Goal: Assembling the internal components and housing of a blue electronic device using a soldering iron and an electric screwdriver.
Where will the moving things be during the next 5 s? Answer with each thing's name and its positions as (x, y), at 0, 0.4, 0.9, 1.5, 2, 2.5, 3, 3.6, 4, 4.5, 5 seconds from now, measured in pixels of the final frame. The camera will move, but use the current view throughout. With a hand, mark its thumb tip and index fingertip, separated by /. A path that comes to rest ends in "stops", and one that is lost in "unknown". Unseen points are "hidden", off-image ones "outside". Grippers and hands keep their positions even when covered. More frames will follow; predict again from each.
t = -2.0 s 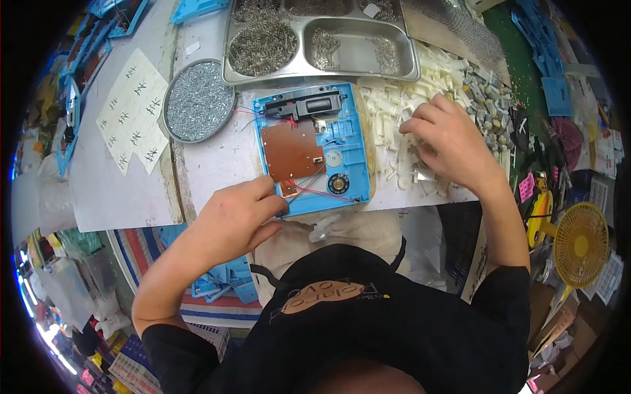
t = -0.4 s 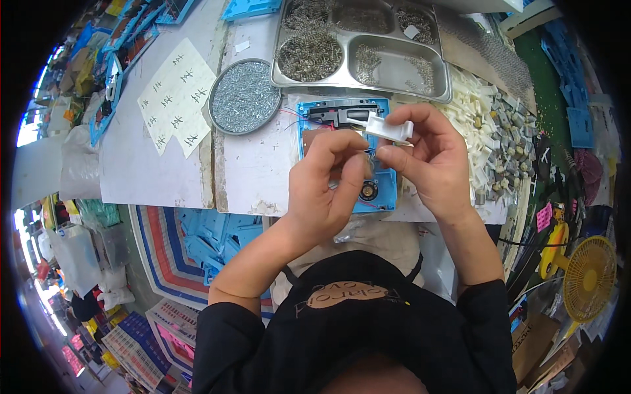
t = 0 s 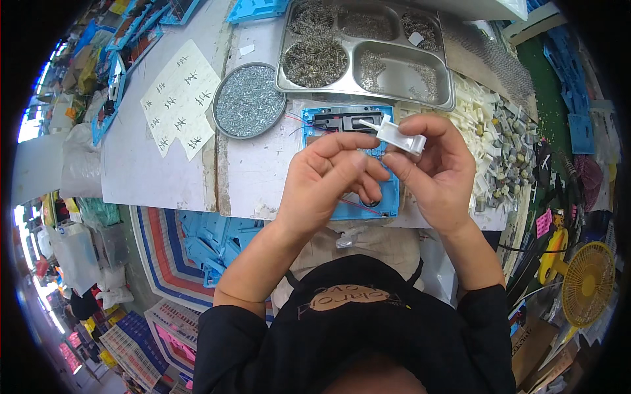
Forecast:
white plastic slider part: (399, 138) (378, 162) (346, 189) (392, 182) (388, 218) (394, 230) (450, 205) (404, 178) (388, 174) (386, 174) (372, 171)
left hand: (355, 147)/(372, 144) (355, 143)/(366, 170) (339, 150)/(346, 171) (361, 190)/(362, 180) (371, 218)/(370, 206) (379, 249)/(371, 240) (381, 169)/(377, 156) (352, 161)/(351, 158) stops
right hand: (389, 161)/(400, 129) (381, 178)/(379, 155) (369, 206)/(357, 198) (409, 193)/(398, 169) (413, 228)/(402, 210) (414, 237)/(406, 220) (455, 220)/(443, 195) (418, 190)/(418, 172) (409, 182)/(403, 168) (404, 184)/(398, 166) (387, 182)/(385, 168)

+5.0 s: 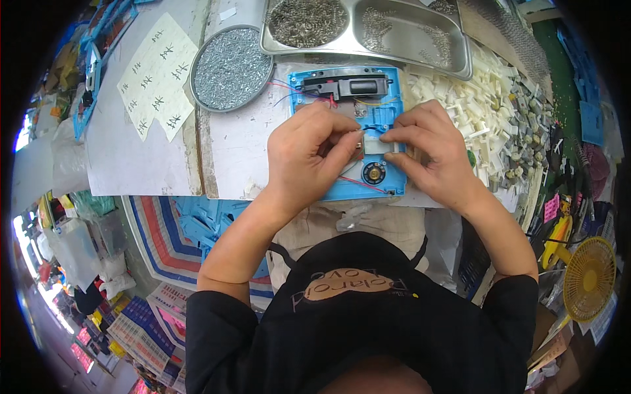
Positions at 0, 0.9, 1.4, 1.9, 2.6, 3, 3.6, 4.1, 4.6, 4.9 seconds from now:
grey plastic button part: hidden (483, 135) (516, 167) (526, 179) (492, 165) (470, 157) (414, 183) (408, 182) (396, 196) (424, 172)
left hand: (355, 135)/(354, 131) (454, 140)/(460, 122) (512, 150)/(496, 146) (498, 36)/(498, 32) (539, 49)/(534, 37) (376, 197)/(387, 186) (395, 199)/(393, 167) (383, 190)/(385, 182) (380, 198)/(381, 189) (363, 170)/(359, 155)
right hand: (394, 157)/(392, 141) (482, 150)/(488, 135) (501, 176)/(523, 147) (512, 189)/(532, 162) (486, 178)/(485, 150) (476, 166)/(468, 145) (419, 202)/(403, 159) (408, 195)/(405, 161) (407, 205)/(404, 192) (435, 180)/(435, 165)

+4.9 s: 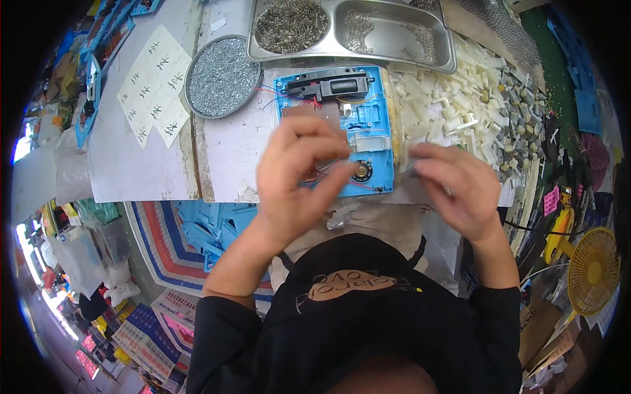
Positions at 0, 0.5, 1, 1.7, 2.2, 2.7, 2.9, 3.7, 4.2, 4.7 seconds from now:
grey plastic button part: (410, 167) (401, 108) (374, 114) hidden hidden hidden hidden hidden (372, 113) (372, 113)
left hand: (349, 168)/(343, 152) (351, 102)/(349, 89) (313, 125)/(308, 117) (295, 107)/(284, 93) (313, 137)/(312, 130) (276, 127)/(265, 108) (317, 134)/(314, 112) (347, 121)/(351, 109) (351, 118)/(356, 109) (354, 113)/(357, 103)
right hand: (423, 175)/(419, 159) (407, 118)/(407, 92) (384, 121)/(384, 103) (346, 127)/(338, 113) (336, 127)/(327, 114) (343, 121)/(335, 111) (349, 122)/(341, 110) (373, 122)/(370, 111) (567, 183)/(564, 171) (590, 192)/(590, 181)

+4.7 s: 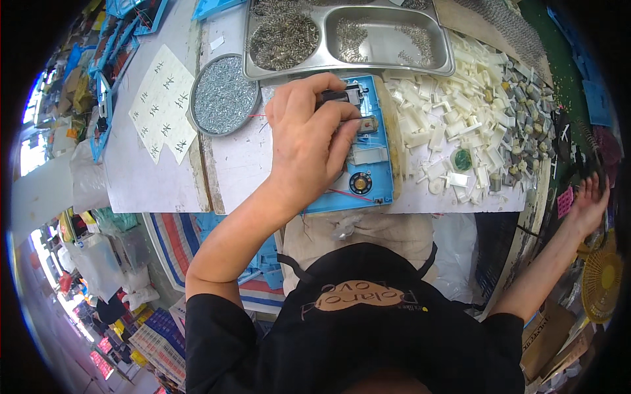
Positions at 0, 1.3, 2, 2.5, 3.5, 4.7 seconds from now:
black soldering iron: (595, 175) (451, 179) (450, 181) (460, 179) stops
left hand: (352, 125)/(352, 115) (356, 128)/(355, 117) (358, 128)/(355, 119) (353, 128)/(357, 118) (343, 161)/(353, 143) (295, 132)/(293, 125)
right hand: (605, 191)/(604, 179) (421, 174)/(440, 156) (424, 174)/(440, 160) (432, 176)/(452, 159) (436, 178)/(453, 159) (438, 183)/(457, 162)

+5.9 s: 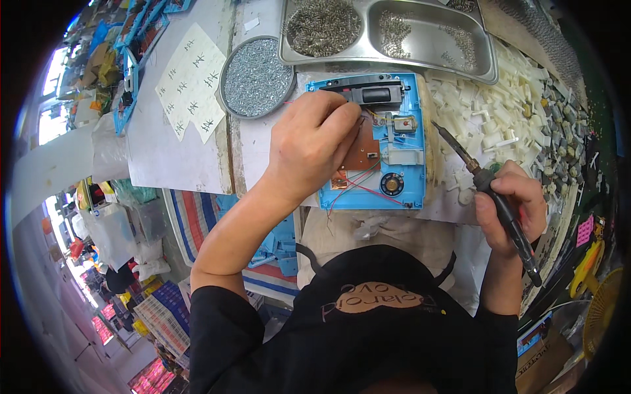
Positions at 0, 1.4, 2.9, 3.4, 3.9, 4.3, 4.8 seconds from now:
black soldering iron: (496, 200) (487, 202) (489, 201) (499, 200) (501, 195) (451, 133) (408, 100)
thin red wire: (300, 104) (300, 104) (300, 104) (322, 106) (345, 110) (373, 110) (369, 111)
left hand: (352, 123)/(356, 111) (392, 137)/(402, 127) (392, 139)/(404, 127) (342, 102)/(338, 77) (338, 118)/(335, 108) (364, 119)/(364, 112) (366, 123)/(366, 114)
right hand: (472, 197)/(496, 181) (461, 194)/(481, 178) (466, 193)/(485, 178) (477, 193)/(499, 176) (480, 191)/(503, 172) (422, 151)/(433, 100) (381, 115)/(375, 66)

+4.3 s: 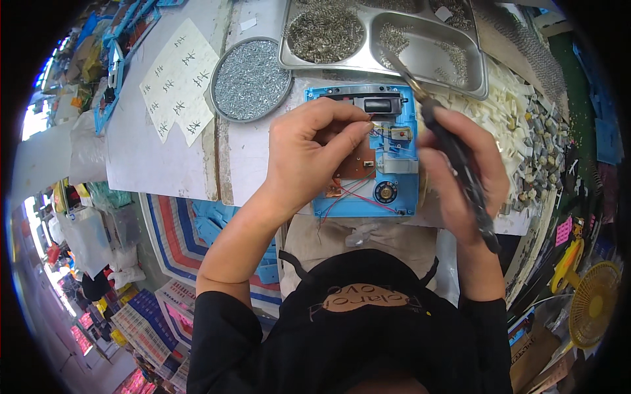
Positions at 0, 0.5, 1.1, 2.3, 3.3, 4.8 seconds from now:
black soldering iron: (449, 146) (410, 113) (465, 164) (443, 190) (439, 180) (467, 186)
thin red wire: (372, 120) (369, 121) (358, 124) (358, 119) (357, 122) (355, 123)
left hand: (361, 128)/(361, 121) (363, 132)/(363, 123) (356, 129)/(348, 125) (352, 123)/(344, 121) stops
right hand: (419, 161)/(435, 114) (380, 126)/(382, 78) (436, 165)/(458, 134) (424, 181)/(425, 168) (420, 173)/(421, 155) (447, 183)/(459, 164)

